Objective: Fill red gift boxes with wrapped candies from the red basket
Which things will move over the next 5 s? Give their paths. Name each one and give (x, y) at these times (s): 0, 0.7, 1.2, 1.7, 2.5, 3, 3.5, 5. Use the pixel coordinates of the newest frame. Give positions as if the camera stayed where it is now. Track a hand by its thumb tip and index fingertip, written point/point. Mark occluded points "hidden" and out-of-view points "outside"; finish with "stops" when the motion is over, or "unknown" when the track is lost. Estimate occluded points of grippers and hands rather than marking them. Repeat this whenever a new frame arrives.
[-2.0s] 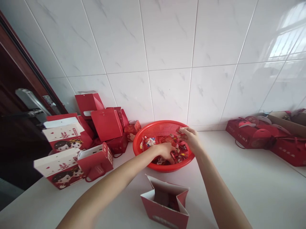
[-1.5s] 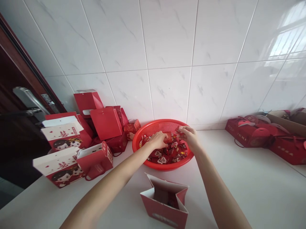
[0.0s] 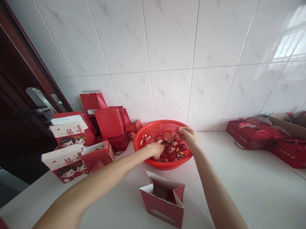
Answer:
left hand: (158, 164)/(162, 154) (165, 142)/(171, 131) unknown
right hand: (177, 128)/(180, 131) (177, 128)/(180, 130) (177, 128)/(180, 130) (177, 128)/(180, 130) (175, 131)/(177, 131) (171, 138)/(171, 137) (169, 133)/(169, 135) (169, 131)/(172, 134)

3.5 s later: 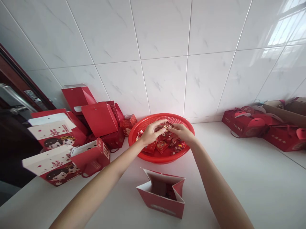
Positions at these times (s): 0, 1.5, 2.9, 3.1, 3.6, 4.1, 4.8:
dark red candy packet with gold lettering: (166, 127) (163, 129) (158, 136) (158, 136) (154, 137) stops
left hand: (167, 130)/(169, 122) (161, 125)/(162, 122) (155, 138)/(158, 135) (153, 134)/(158, 133) (148, 129)/(152, 134) (145, 128)/(149, 136) (145, 129)/(151, 131)
right hand: (165, 127)/(166, 129) (165, 125)/(169, 128) (163, 132)/(164, 131) (161, 133)/(164, 133) (160, 132)/(163, 136) (157, 131)/(163, 131) (157, 125)/(162, 130)

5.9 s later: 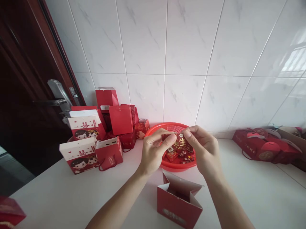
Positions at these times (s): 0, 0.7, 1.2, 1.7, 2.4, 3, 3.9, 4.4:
dark red candy packet with gold lettering: (180, 141) (183, 135) (179, 135) (180, 136) (179, 142) (180, 143) (183, 148) (181, 150)
left hand: (176, 135)/(179, 138) (179, 140)/(181, 136) (173, 138)/(174, 134) (175, 139)/(177, 134) (181, 146)/(181, 138) (183, 149)/(183, 139) (177, 151)/(181, 146) (173, 144)/(173, 149)
right hand: (184, 131)/(184, 138) (189, 129)/(190, 134) (185, 137)/(182, 135) (186, 138)/(184, 137) (182, 143)/(181, 144) (182, 153)/(180, 143) (185, 157)/(180, 147) (182, 149)/(178, 149)

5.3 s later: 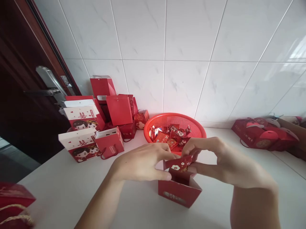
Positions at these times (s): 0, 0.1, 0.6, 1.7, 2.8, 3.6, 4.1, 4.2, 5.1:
red gift box with oval window: (179, 187) (180, 188) (179, 187) (177, 184) (168, 150) (176, 156) (177, 160) (178, 161) (182, 154)
dark red candy packet with gold lettering: (181, 163) (183, 171) (179, 171) (175, 179) hidden hidden hidden hidden hidden
left hand: (171, 177)/(175, 171) (169, 194)/(180, 173) (170, 197)/(182, 167) (172, 188)/(179, 168) (161, 129)/(167, 129) (166, 127)/(166, 115) (166, 129)/(167, 121) (166, 129)/(167, 125) (170, 129)/(173, 129)
right hand: (186, 168)/(184, 164) (188, 172)/(184, 171) (189, 169)/(184, 174) (191, 180)/(182, 195) (179, 133)/(178, 128) (189, 126)/(194, 134) (189, 129)/(183, 121) (189, 129)/(184, 125) (190, 127)/(185, 126)

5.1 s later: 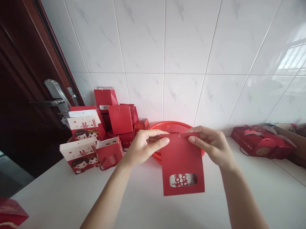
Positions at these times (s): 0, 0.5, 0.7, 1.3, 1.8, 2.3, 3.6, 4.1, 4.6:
red gift box with oval window: (183, 163) (181, 159) (183, 160) (187, 162) (201, 173) (227, 170) hidden hidden (292, 167)
left hand: (170, 139)/(173, 139) (168, 136)/(168, 136) (169, 137)/(169, 138) (170, 139)/(173, 139) (181, 150)/(184, 147) (204, 197)/(211, 194) (127, 178)/(131, 179) (93, 155)/(93, 153) unknown
right hand: (189, 136)/(184, 136) (189, 134)/(188, 139) (190, 133)/(188, 140) (192, 135)/(190, 140) (202, 143)/(198, 145) (233, 151)/(229, 154) unknown

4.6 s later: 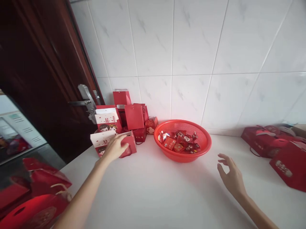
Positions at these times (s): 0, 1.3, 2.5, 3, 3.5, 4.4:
red gift box with rope handle: hidden (187, 173) (175, 179) stops
right hand: (219, 163)/(217, 156) (194, 151)/(197, 160) (186, 156)/(185, 161) (189, 140)/(189, 141) (188, 144)/(186, 142) (188, 144)/(185, 142)

